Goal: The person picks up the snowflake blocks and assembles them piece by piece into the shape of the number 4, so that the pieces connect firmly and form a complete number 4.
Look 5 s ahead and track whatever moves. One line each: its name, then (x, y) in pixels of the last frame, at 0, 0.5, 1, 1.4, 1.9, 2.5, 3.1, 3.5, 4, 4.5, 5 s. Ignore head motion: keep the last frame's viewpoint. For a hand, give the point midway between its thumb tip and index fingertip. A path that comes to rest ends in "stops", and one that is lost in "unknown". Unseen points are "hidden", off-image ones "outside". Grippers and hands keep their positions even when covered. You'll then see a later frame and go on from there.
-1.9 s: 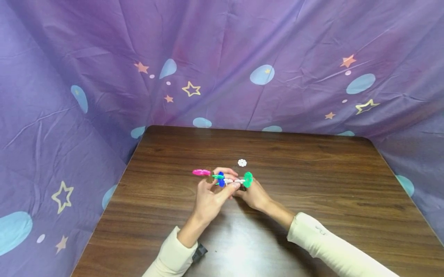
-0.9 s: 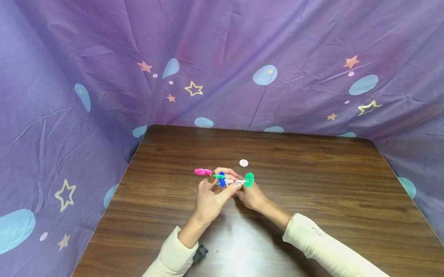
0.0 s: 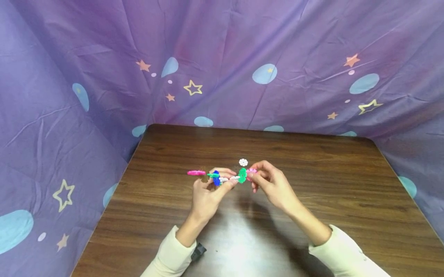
pink snowflake block: (251, 174) (257, 167) (261, 164) (254, 168) (250, 170) (246, 169) (242, 168) (241, 167) (238, 162) (238, 163) (241, 165)
left hand: (241, 179) (242, 181) (243, 182) (243, 181) (244, 180) (242, 177) (240, 177) (239, 176) stops
right hand: (254, 173) (260, 165) (266, 161) (261, 165) (257, 167) (255, 166) (250, 167) (250, 163) (258, 166) (255, 176) (252, 183)

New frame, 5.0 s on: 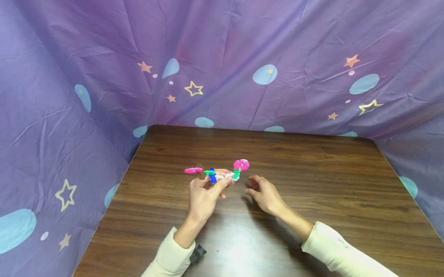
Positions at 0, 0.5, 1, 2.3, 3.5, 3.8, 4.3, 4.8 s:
pink snowflake block: (241, 165) (242, 166) (244, 167) (243, 166) (245, 167) (246, 168) stops
purple snowflake block: hidden hidden hidden (243, 184) (256, 168) (260, 160) (261, 156) (261, 157)
right hand: (253, 183) (246, 185) (242, 182) (248, 180) (261, 163) (265, 158) stops

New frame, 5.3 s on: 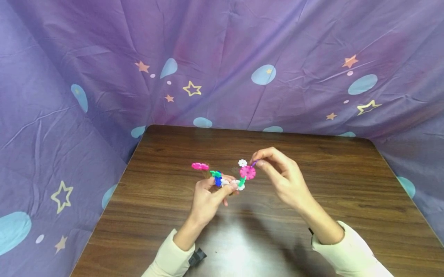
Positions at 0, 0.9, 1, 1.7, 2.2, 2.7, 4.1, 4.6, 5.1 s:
multicolored snowflake block assembly: (219, 181) (217, 178) (217, 178) (213, 178) (209, 183) (205, 182) (197, 181) stops
pink snowflake block: (248, 172) (245, 170) (245, 170) (240, 165) (229, 162) (228, 165) (220, 166) stops
purple snowflake block: (255, 163) (249, 163) (249, 162) (244, 157) (228, 151) (230, 155) (223, 157) stops
left hand: (241, 183) (240, 179) (241, 180) (238, 176) (234, 179) (231, 172) (222, 169) stops
right hand: (261, 162) (256, 162) (256, 161) (261, 152) (267, 160) (268, 162) (266, 158) (263, 157) (253, 161)

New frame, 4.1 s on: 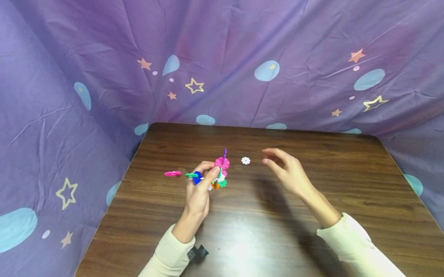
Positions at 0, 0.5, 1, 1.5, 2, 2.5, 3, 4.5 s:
multicolored snowflake block assembly: (199, 178) (200, 178) (198, 178) (195, 178) (190, 177) (193, 177) (196, 178) (206, 181)
pink snowflake block: (222, 163) (223, 164) (222, 164) (219, 164) (214, 163) (217, 164) (221, 165) (233, 171)
purple snowflake block: (225, 154) (226, 154) (225, 154) (222, 155) (218, 153) (220, 154) (225, 156) (238, 163)
white snowflake block: (246, 160) (246, 160) (246, 160) (245, 160) (250, 165) (257, 163) (258, 161) (247, 153)
left hand: (224, 166) (225, 167) (224, 166) (221, 167) (216, 166) (218, 167) (223, 168) (235, 174)
right hand: (269, 155) (266, 155) (256, 158) (252, 158) (258, 164) (263, 163) (262, 158) (256, 147)

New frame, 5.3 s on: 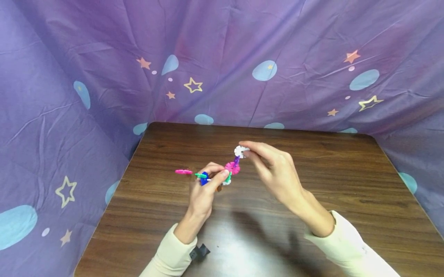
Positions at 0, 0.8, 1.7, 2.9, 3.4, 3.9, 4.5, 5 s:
multicolored snowflake block assembly: (205, 178) (190, 175) (191, 177) (197, 177) (198, 177) stops
pink snowflake block: (232, 168) (215, 162) (217, 164) (223, 166) (225, 167) stops
purple snowflake block: (237, 161) (219, 155) (221, 157) (227, 159) (229, 161) stops
white snowflake block: (241, 152) (222, 146) (223, 148) (231, 150) (233, 151) stops
brown snowflake block: (237, 166) (237, 166) (237, 166) (237, 166) (238, 167) (239, 168) (244, 171) (249, 166)
left hand: (234, 170) (217, 164) (219, 166) (225, 168) (226, 169) (228, 170) stops
right hand: (249, 149) (248, 143) (258, 159) (247, 167) (242, 165) (245, 168) (252, 169) (255, 164)

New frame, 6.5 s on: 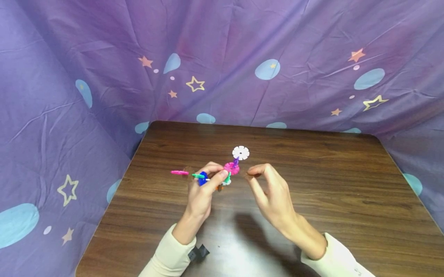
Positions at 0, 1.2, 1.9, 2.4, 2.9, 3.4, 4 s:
purple snowflake block: (236, 162) (232, 158) stops
white snowflake block: (241, 153) (235, 149) stops
brown snowflake block: (248, 174) (239, 165) (234, 164) stops
right hand: (253, 174) (247, 168) (254, 163) (257, 159) (246, 175) (243, 179) (237, 181)

